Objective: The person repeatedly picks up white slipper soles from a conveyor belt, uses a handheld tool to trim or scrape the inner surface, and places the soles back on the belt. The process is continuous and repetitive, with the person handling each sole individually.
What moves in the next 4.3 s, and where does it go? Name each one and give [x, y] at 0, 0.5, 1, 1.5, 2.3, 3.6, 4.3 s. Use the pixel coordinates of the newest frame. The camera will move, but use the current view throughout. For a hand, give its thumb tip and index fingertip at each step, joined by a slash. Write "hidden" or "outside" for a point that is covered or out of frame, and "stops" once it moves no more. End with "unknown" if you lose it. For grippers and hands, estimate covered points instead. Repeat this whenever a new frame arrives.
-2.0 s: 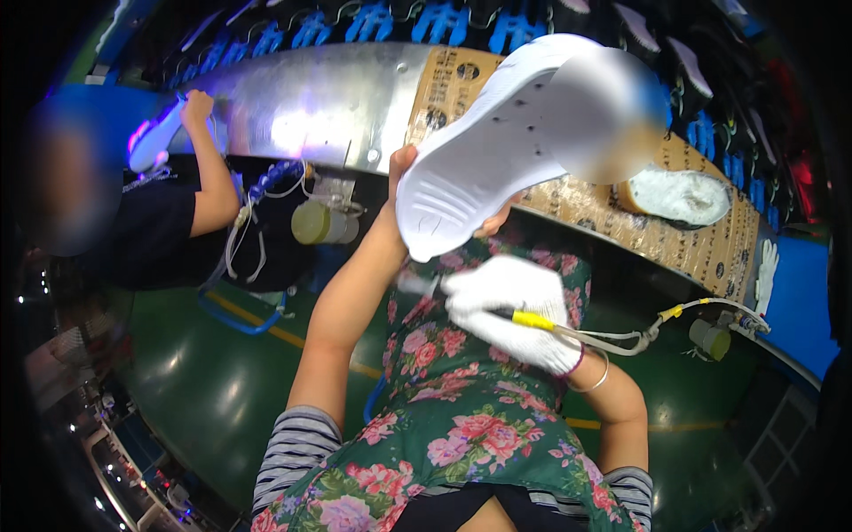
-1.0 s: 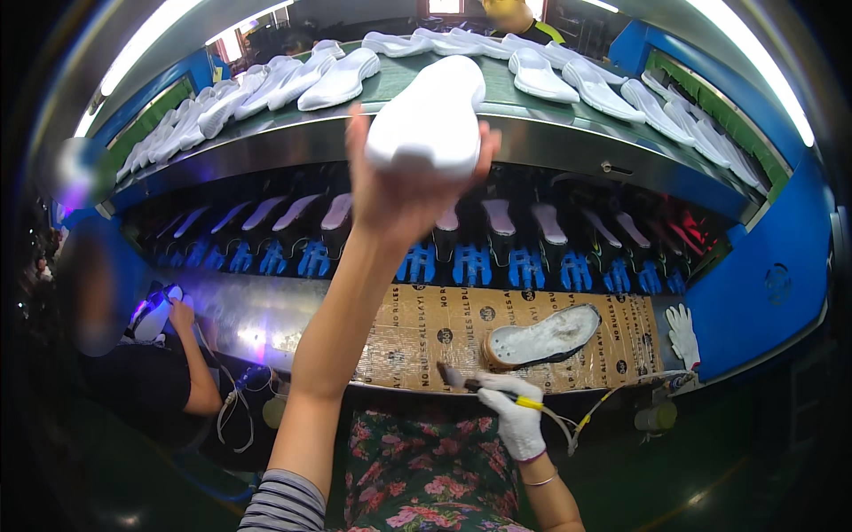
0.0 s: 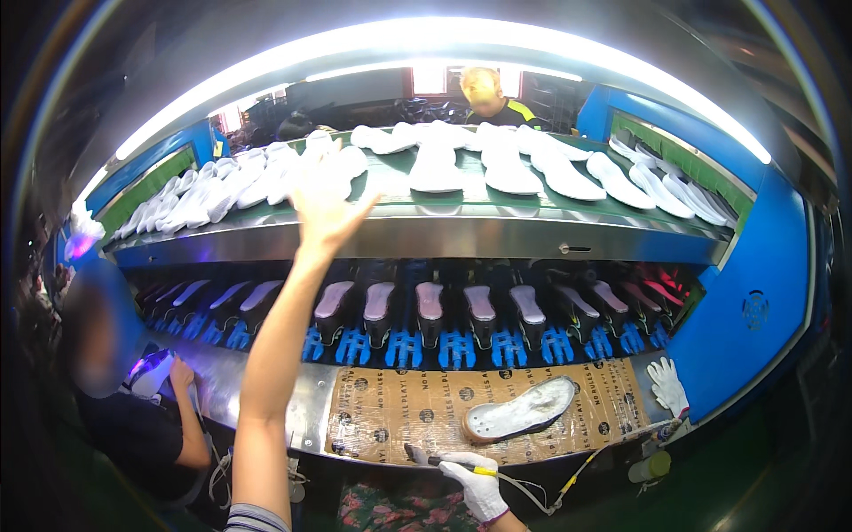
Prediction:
yellow-handled brush with hose: [453, 464] [462, 435] [381, 475] [381, 465] [367, 502] [363, 524] [375, 510]
white slipper sole: [335, 170] [255, 324] [391, 515] [378, 483] [355, 481] [332, 438] [380, 442]
left hand: [373, 193]/[337, 153] [188, 344]/[174, 329] [349, 488]/[391, 489] [330, 473]/[384, 458] [310, 470]/[359, 453] [282, 430]/[354, 421] [346, 412]/[391, 423]
right hand: [444, 466]/[443, 457] [457, 440]/[456, 429] [374, 483]/[370, 475] [370, 466]/[357, 453] [365, 505]/[350, 495] outside/[348, 525] [370, 513]/[362, 507]

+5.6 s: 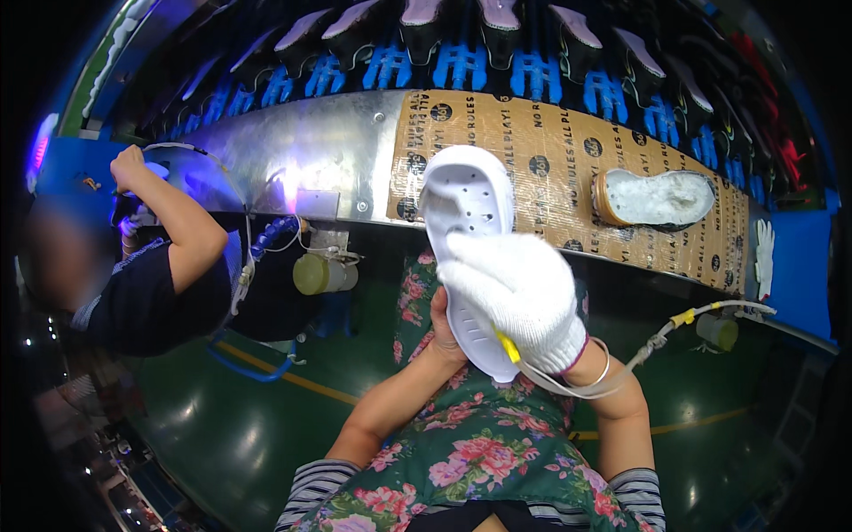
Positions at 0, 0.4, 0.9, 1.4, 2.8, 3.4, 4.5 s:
yellow-handled brush with hose: [479, 290] [464, 297] [483, 270] [476, 331] [465, 349] [518, 274] [570, 253]
white slipper sole: [473, 259] [447, 241] [419, 213] [421, 193] [492, 172] [477, 201] outside
left hand: [431, 284]/[485, 256] [409, 271]/[461, 238] [369, 240]/[447, 199] [359, 218]/[466, 186] [361, 179]/[495, 175] [410, 197]/[482, 187] unknown
right hand: [464, 287]/[444, 268] [464, 299]/[444, 287] [470, 301]/[461, 282] [466, 336]/[455, 330] [464, 355]/[450, 349] [501, 285]/[499, 273] [554, 256]/[555, 243]

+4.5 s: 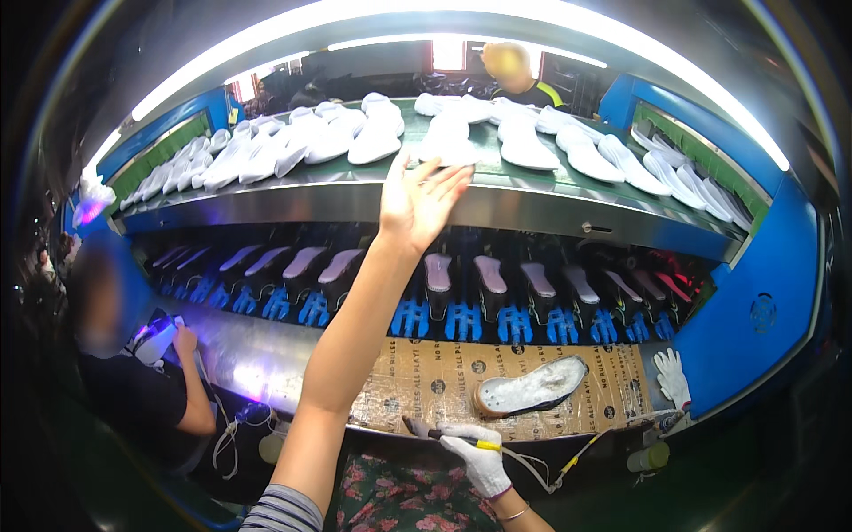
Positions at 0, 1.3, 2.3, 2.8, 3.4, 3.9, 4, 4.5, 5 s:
yellow-handled brush with hose: [455, 438] [424, 442] [421, 446] [430, 443] [471, 414] [445, 405] [402, 427] [378, 435] [367, 445]
white slipper sole: hidden [341, 138] [341, 138] [355, 131] [357, 165] [356, 438] [392, 472] [397, 458] [393, 457]
white slipper sole: hidden [243, 159] [279, 136] [261, 151] hidden hidden hidden hidden hidden
left hand: [401, 145]/[437, 154] [262, 163]/[253, 144] [272, 165]/[294, 150] [389, 161]/[369, 149] [304, 231]/[293, 202] [284, 383]/[290, 383] [340, 405]/[352, 406] [334, 438]/[396, 436] [333, 438]/[385, 421]
right hand: [443, 441]/[444, 432] [415, 442]/[415, 438] [411, 449]/[409, 442] [421, 445]/[420, 436] [471, 414]/[471, 402] [449, 412]/[451, 401] [400, 436]/[403, 426] [376, 444]/[374, 438] [368, 450]/[351, 439]

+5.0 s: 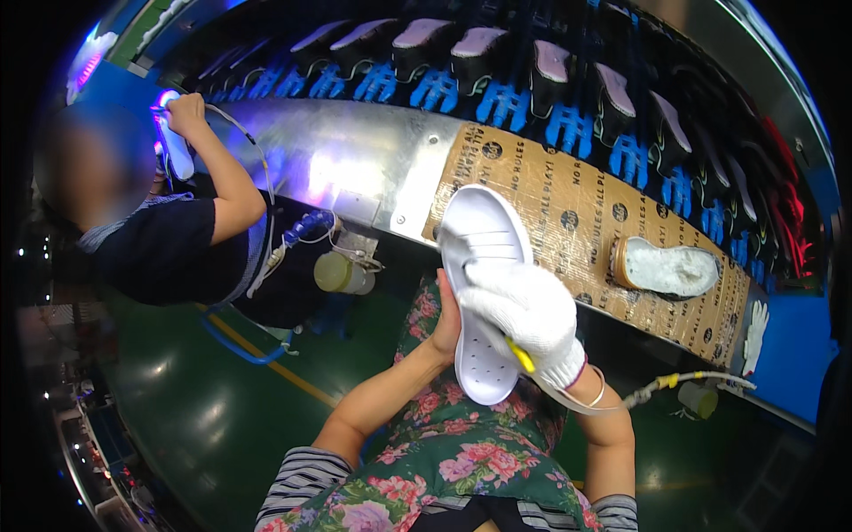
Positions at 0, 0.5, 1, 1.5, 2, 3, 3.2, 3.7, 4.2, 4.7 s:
yellow-handled brush with hose: [490, 306] [509, 290] [468, 333] [480, 322] [464, 355] [543, 282] [527, 288] [533, 287] [527, 286] [484, 314]
white slipper sole: [485, 293] [454, 278] [433, 234] [406, 220] [447, 215] [435, 217] [440, 284] [486, 272] [480, 276] [463, 227]
left hand: [427, 269]/[500, 255] [406, 260]/[476, 250] [375, 240]/[482, 249] [350, 229]/[463, 215] [375, 199]/[501, 209] [409, 196]/[439, 173] [375, 254]/[450, 247] [421, 273]/[502, 257] [434, 285]/[487, 265] [414, 248]/[497, 230]
right hand: [485, 310]/[470, 295] [497, 301]/[490, 278] [459, 343]/[451, 331] [468, 336]/[462, 322] [456, 368]/[445, 355] [539, 284]/[540, 269] [519, 292]/[521, 277] [520, 302]/[519, 276] [514, 302]/[516, 275] [476, 319]/[469, 300]

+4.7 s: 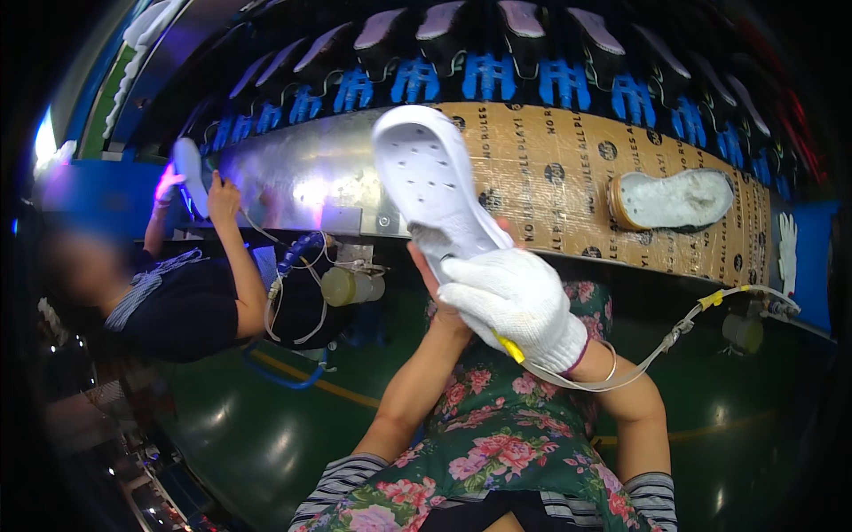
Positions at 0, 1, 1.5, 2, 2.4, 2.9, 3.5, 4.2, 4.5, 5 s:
yellow-handled brush with hose: [473, 299] [494, 330] [489, 318] [489, 335] [535, 252] [633, 265] [582, 254] [626, 230] [513, 268] [506, 259]
white slipper sole: [442, 213] [457, 187] [526, 201] [503, 180] [499, 203] [461, 205] hidden hidden hidden hidden
white slipper sole: hidden hidden hidden hidden hidden hidden hidden [289, 115] [460, 306] [468, 273]
left hand: [401, 247]/[478, 206] [371, 204]/[483, 168] [406, 206]/[530, 192] [387, 195]/[526, 196] [437, 200]/[510, 191] [365, 280]/[499, 185] unknown
right hand: [467, 305]/[450, 289] [485, 348]/[473, 339] [490, 342]/[472, 325] [481, 351]/[470, 343] [526, 265]/[523, 252] [625, 282]/[630, 270] [571, 259]/[569, 247] [622, 237]/[620, 215] [501, 291]/[493, 262] [499, 282]/[486, 258]

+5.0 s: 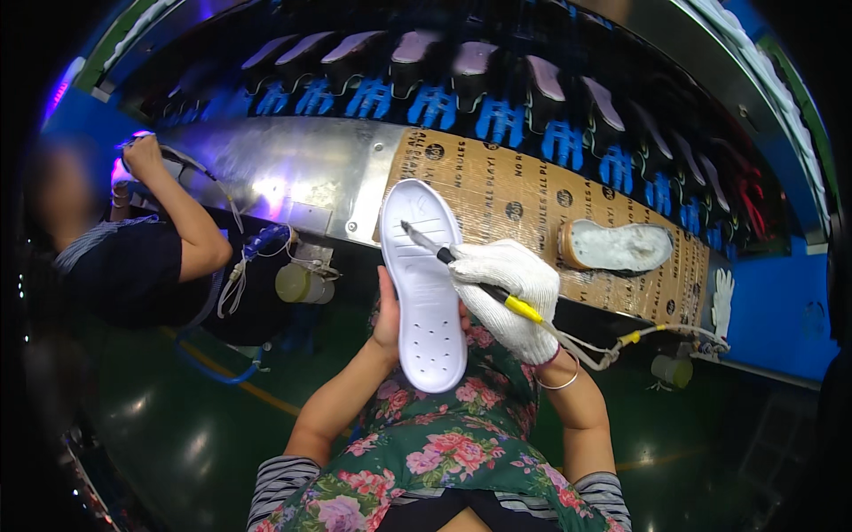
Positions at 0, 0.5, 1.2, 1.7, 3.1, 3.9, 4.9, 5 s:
yellow-handled brush with hose: [473, 271] [464, 289] [448, 289] [422, 345] [474, 262] [462, 259] [421, 312] [425, 310]
white slipper sole: [423, 286] [423, 287] [387, 262] [360, 231] [379, 177] [428, 269] [391, 236] [387, 232]
left hand: [366, 268]/[453, 273] [365, 272]/[443, 250] [330, 254]/[411, 226] [306, 232]/[394, 210] [364, 167]/[401, 151] [372, 279]/[438, 253] [355, 260]/[424, 232] [347, 260]/[416, 228]
right hand: [462, 291]/[456, 267] [452, 303]/[441, 284] [440, 312]/[431, 293] [420, 355]/[407, 345] [471, 269]/[470, 253] [453, 277]/[444, 251] [418, 316]/[409, 302] [422, 317]/[415, 301]

